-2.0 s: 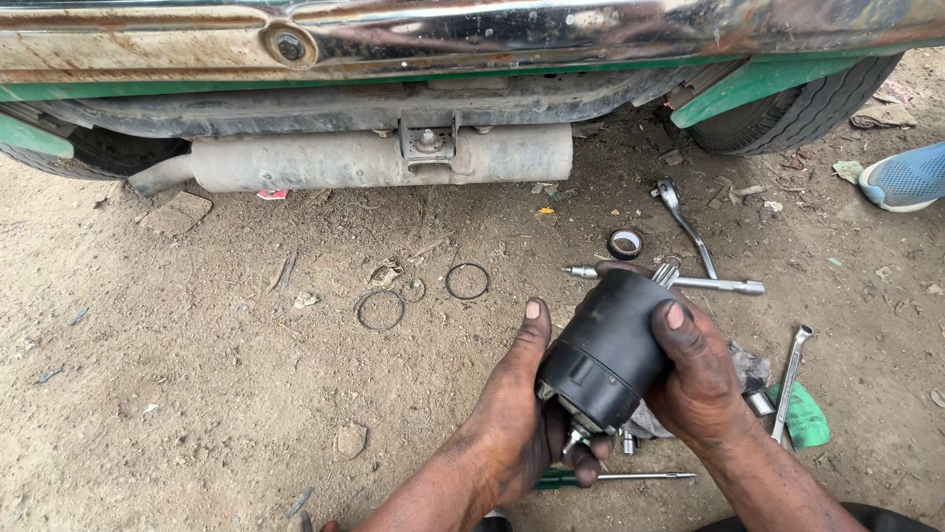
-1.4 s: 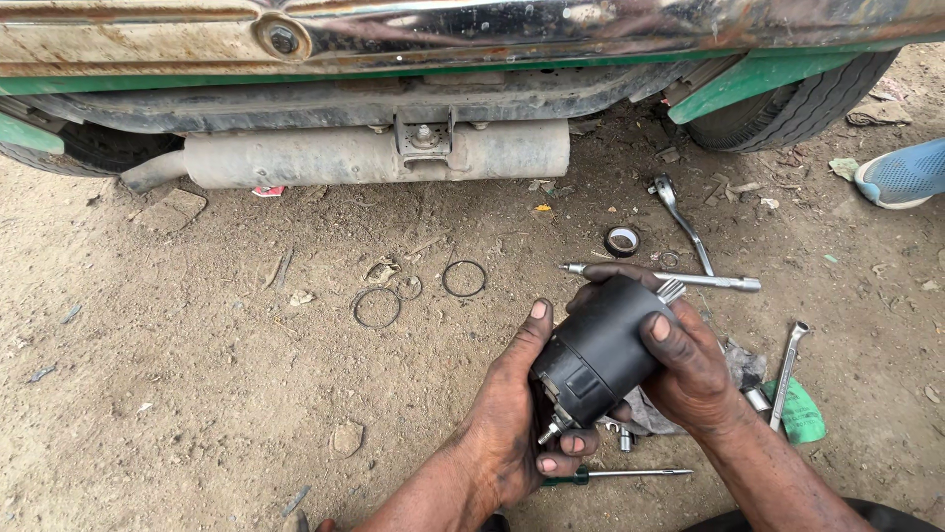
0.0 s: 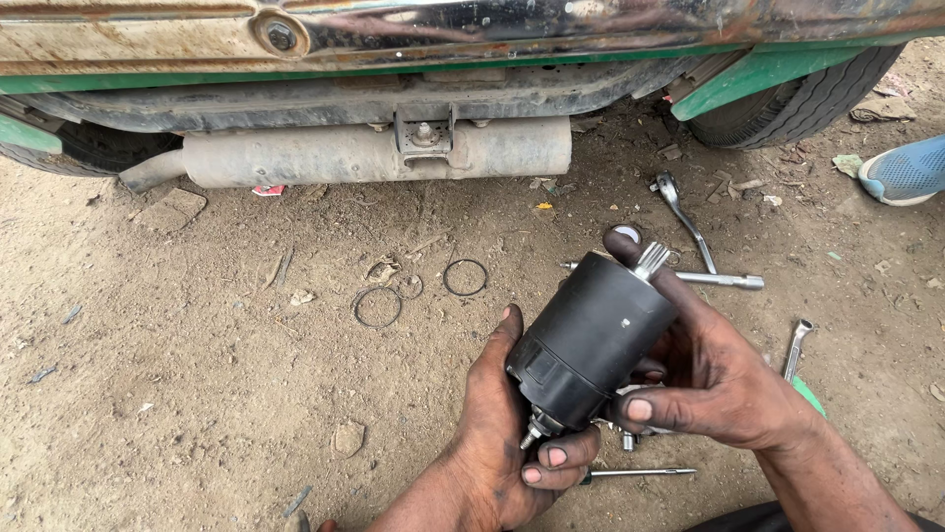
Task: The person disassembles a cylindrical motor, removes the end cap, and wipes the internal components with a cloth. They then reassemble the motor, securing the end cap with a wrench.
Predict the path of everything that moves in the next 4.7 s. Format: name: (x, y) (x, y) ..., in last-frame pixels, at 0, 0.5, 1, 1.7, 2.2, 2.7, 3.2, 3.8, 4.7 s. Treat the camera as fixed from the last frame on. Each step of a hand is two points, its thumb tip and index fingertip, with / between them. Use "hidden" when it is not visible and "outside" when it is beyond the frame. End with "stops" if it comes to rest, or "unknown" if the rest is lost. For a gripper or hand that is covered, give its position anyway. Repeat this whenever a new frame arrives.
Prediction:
black cylindrical motor body: (592, 341) (638, 345) (642, 332) (638, 334) (658, 347) (665, 363) (671, 381) (649, 353) (690, 392)
left hand: (508, 320)/(604, 379) (685, 462)/(571, 291) (659, 436)/(580, 268) (555, 392)/(593, 286) (556, 385)/(576, 263) (547, 382)/(586, 338) (563, 396)/(586, 390) (616, 446)/(575, 314) (588, 334)/(629, 401)
right hand: (633, 411)/(623, 255) (726, 347)/(637, 250) (689, 356)/(645, 272) (722, 348)/(650, 293) (707, 409)/(701, 255) (654, 429)/(701, 280) (668, 441)/(696, 296) (702, 370)/(665, 277) (751, 434)/(694, 307)

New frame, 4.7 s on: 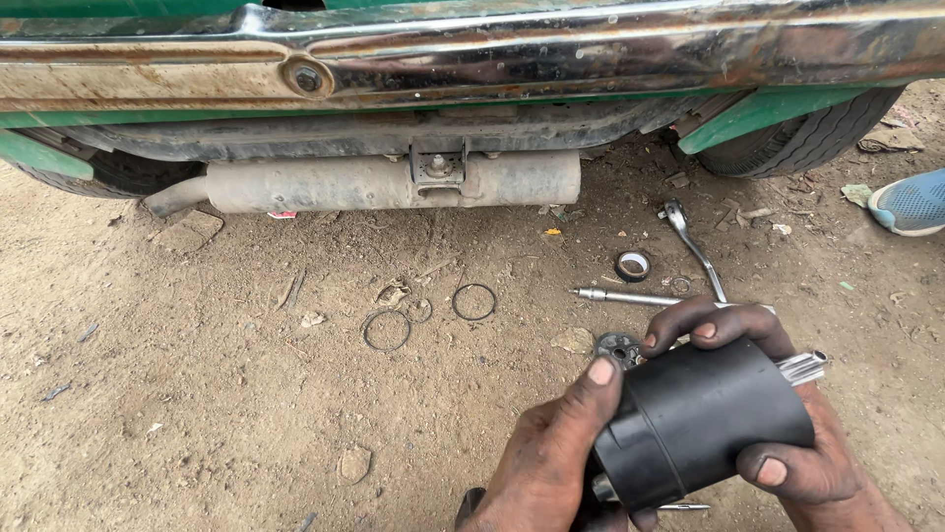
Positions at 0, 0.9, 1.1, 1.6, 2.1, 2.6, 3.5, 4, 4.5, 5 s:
black cylindrical motor body: (697, 421) (664, 401) (670, 409) (677, 413) (677, 414) (658, 456) (410, 351) (454, 381) (454, 385) (462, 387)
round metal end cap: (617, 352) (617, 352) (617, 352) (617, 352) (617, 352) (617, 352) (617, 352) (603, 345) (617, 403) (610, 435)
left hand: (594, 359)/(635, 427) (574, 352)/(598, 381) (575, 350)/(611, 389) (597, 361)/(570, 403) (599, 362)/(598, 400) (610, 412)/(611, 413) (412, 337)/(427, 336) (480, 382)/(461, 346) (477, 380)/(456, 351) (487, 389)/(458, 348)
right hand: (758, 467)/(700, 335) (712, 411)/(653, 308) (722, 427)/(661, 311) (728, 436)/(656, 331) (716, 440)/(650, 333) (716, 468)/(626, 346) (637, 415)/(642, 386) (610, 375)/(622, 316) (637, 442)/(633, 385) (615, 456)/(609, 385)

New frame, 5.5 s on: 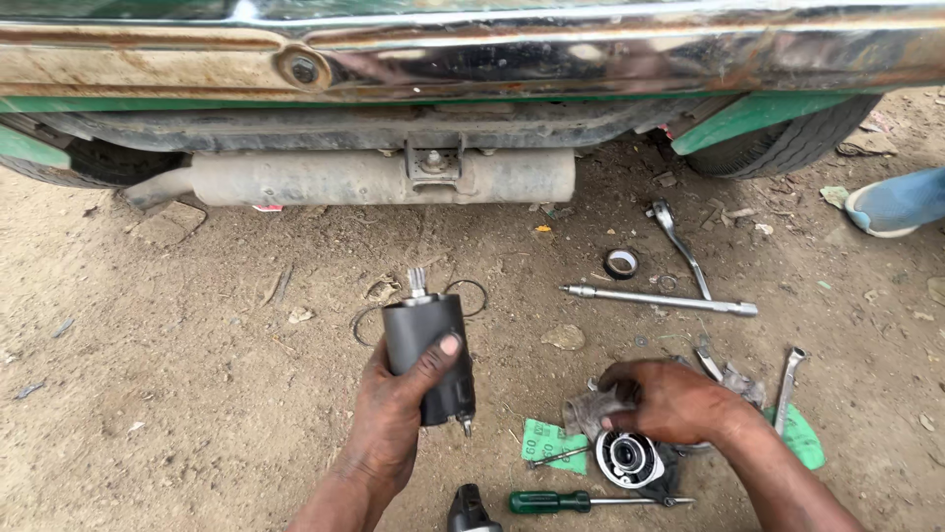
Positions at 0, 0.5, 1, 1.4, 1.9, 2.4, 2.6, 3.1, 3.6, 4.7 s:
black cylindrical motor body: (430, 356) (441, 345) (500, 382) (583, 452) (566, 442) (572, 451) (571, 445) (571, 449) (573, 451) (566, 444)
black rubber O-ring: (465, 299) (502, 312) (600, 421) (629, 427) (628, 431) (628, 433) (627, 437) stops
left hand: (452, 348)/(423, 328) (460, 328)/(436, 325) (525, 379)/(499, 347) (614, 453)/(570, 412) (583, 421)/(571, 416) (590, 433)/(572, 421) (584, 423)/(567, 420) (585, 428)/(569, 424) (591, 432)/(570, 425) (581, 424)/(561, 419)
right hand: (601, 419)/(602, 385) (525, 327)/(519, 324) (609, 401)/(607, 397) (622, 397)/(620, 386) (628, 405)/(620, 401) (637, 412)/(626, 392) (635, 442)/(635, 396) (629, 470)/(629, 392) (643, 440)/(622, 404) (624, 447)/(627, 420)

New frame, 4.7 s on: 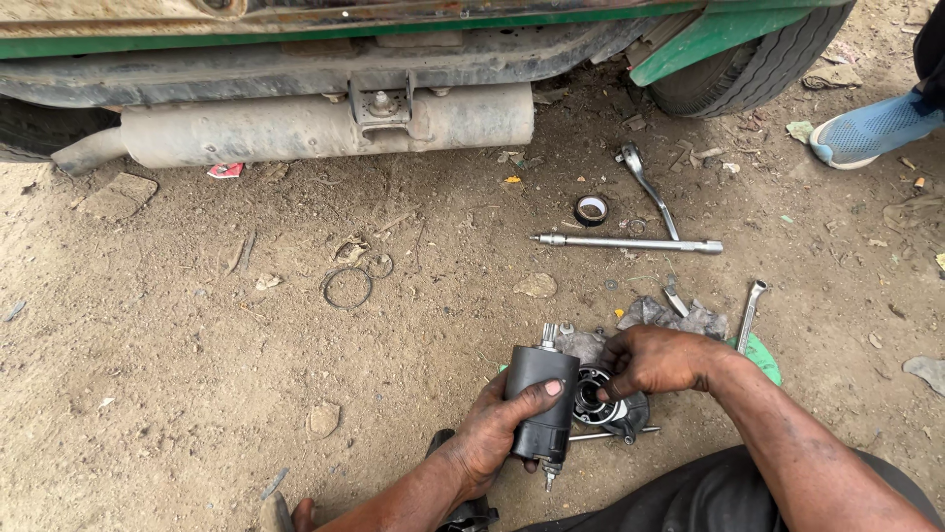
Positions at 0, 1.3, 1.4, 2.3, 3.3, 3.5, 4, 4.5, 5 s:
black cylindrical motor body: (540, 403) (409, 309) (406, 308) (420, 313) (436, 328) stops
round metal end cap: (602, 399) (634, 387) (634, 387) (634, 387) (620, 388) (613, 384) (503, 427) (509, 406) (509, 406)
grey cloth rag: (664, 321) (664, 321) (664, 321) (664, 321) (664, 321) (664, 321) (664, 321) (664, 321) (623, 344)
left hand: (553, 382)/(537, 380) (375, 289)/(418, 284) (380, 285)/(431, 294) (415, 291)/(443, 313) (433, 303)/(450, 320) (429, 301)/(447, 317) (426, 299)/(447, 314) (425, 300)/(450, 318) (427, 300)/(452, 321)
right hand: (599, 403)/(602, 378) (517, 420)/(512, 406) (528, 403)/(523, 392) (513, 385)/(507, 370) (648, 418)/(606, 332) (634, 423)/(614, 343) (512, 473)/(517, 387) (551, 404)/(541, 357) (613, 330)/(616, 324)

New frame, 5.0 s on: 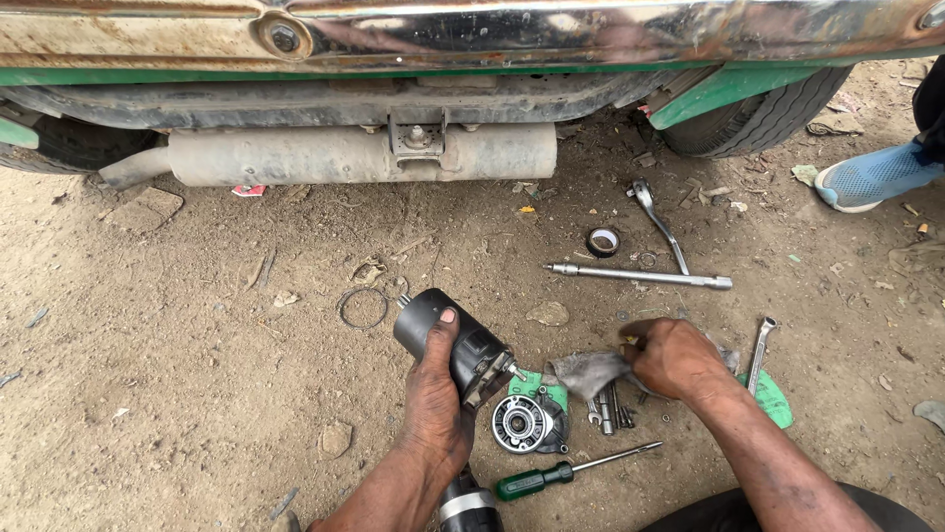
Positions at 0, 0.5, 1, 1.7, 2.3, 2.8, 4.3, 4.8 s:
black cylindrical motor body: (453, 346) (454, 347) (451, 343) (463, 344) (469, 343) (460, 341) (460, 337) (474, 352)
round metal end cap: (524, 424) (524, 424) (524, 424) (524, 424) (524, 424) (524, 424) (518, 421) (553, 376)
grey cloth rag: (635, 366) (635, 363) (635, 363) (633, 378) (633, 374) (649, 388) stops
long thin bolt: (614, 405) (614, 405) (617, 410) (655, 366) (690, 325) (550, 355) hidden hidden
left hand: (450, 318)/(470, 339) (451, 319)/(470, 338) (452, 321)/(468, 340) (465, 318)/(476, 335) (468, 321)/(486, 341) (437, 306)/(477, 324) (455, 305)/(476, 325) (478, 320)/(496, 350)
right hand: (622, 353)/(625, 347) (613, 383)/(635, 391) (610, 385)/(640, 380) (702, 368)/(705, 365) (668, 351)/(711, 340) (588, 377)/(574, 370) (539, 467)/(509, 385) (540, 378)/(553, 337)

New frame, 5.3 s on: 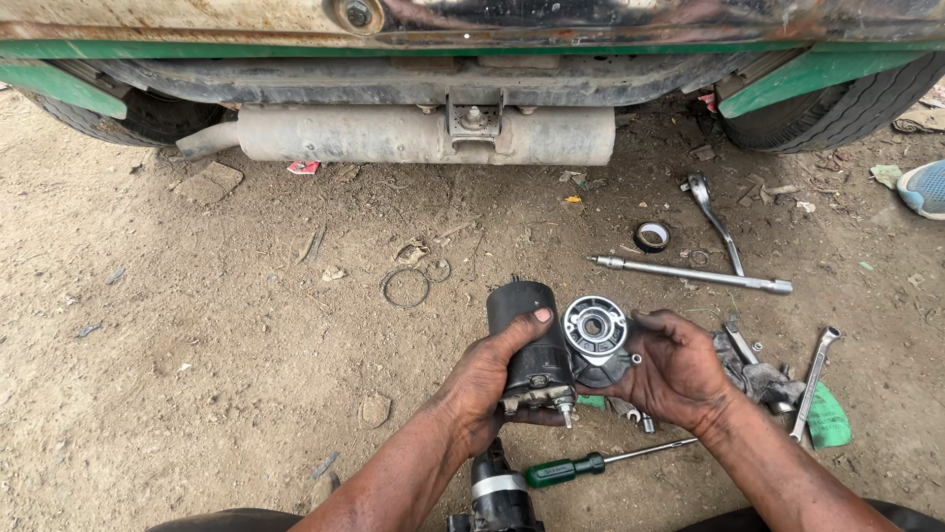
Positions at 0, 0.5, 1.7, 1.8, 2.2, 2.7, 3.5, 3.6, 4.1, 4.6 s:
black cylindrical motor body: (530, 343) (552, 379) (577, 428) (579, 427) (580, 428) (579, 421) (579, 433) (582, 429) (585, 426) (582, 421)
round metal end cap: (596, 335) (620, 314) (607, 351) (604, 353) (600, 355) (593, 352) (591, 358) (594, 357) (595, 351) (589, 345)
left hand: (537, 315)/(549, 351) (572, 359)/(558, 374) (596, 419)/(587, 418) (599, 419)/(589, 417) (601, 421)/(589, 421) (601, 417)/(584, 425) (598, 418)/(586, 440) (598, 416)/(586, 437) (600, 411)/(587, 434) (600, 400)/(545, 332)
right hand: (638, 306)/(590, 319) (657, 292)/(609, 287) (641, 341)/(603, 330) (637, 347)/(602, 336) (629, 359)/(598, 343) (622, 362)/(592, 345) (622, 365)/(597, 368) (625, 359)/(599, 367) (630, 359)/(600, 368) (619, 348)/(594, 356)

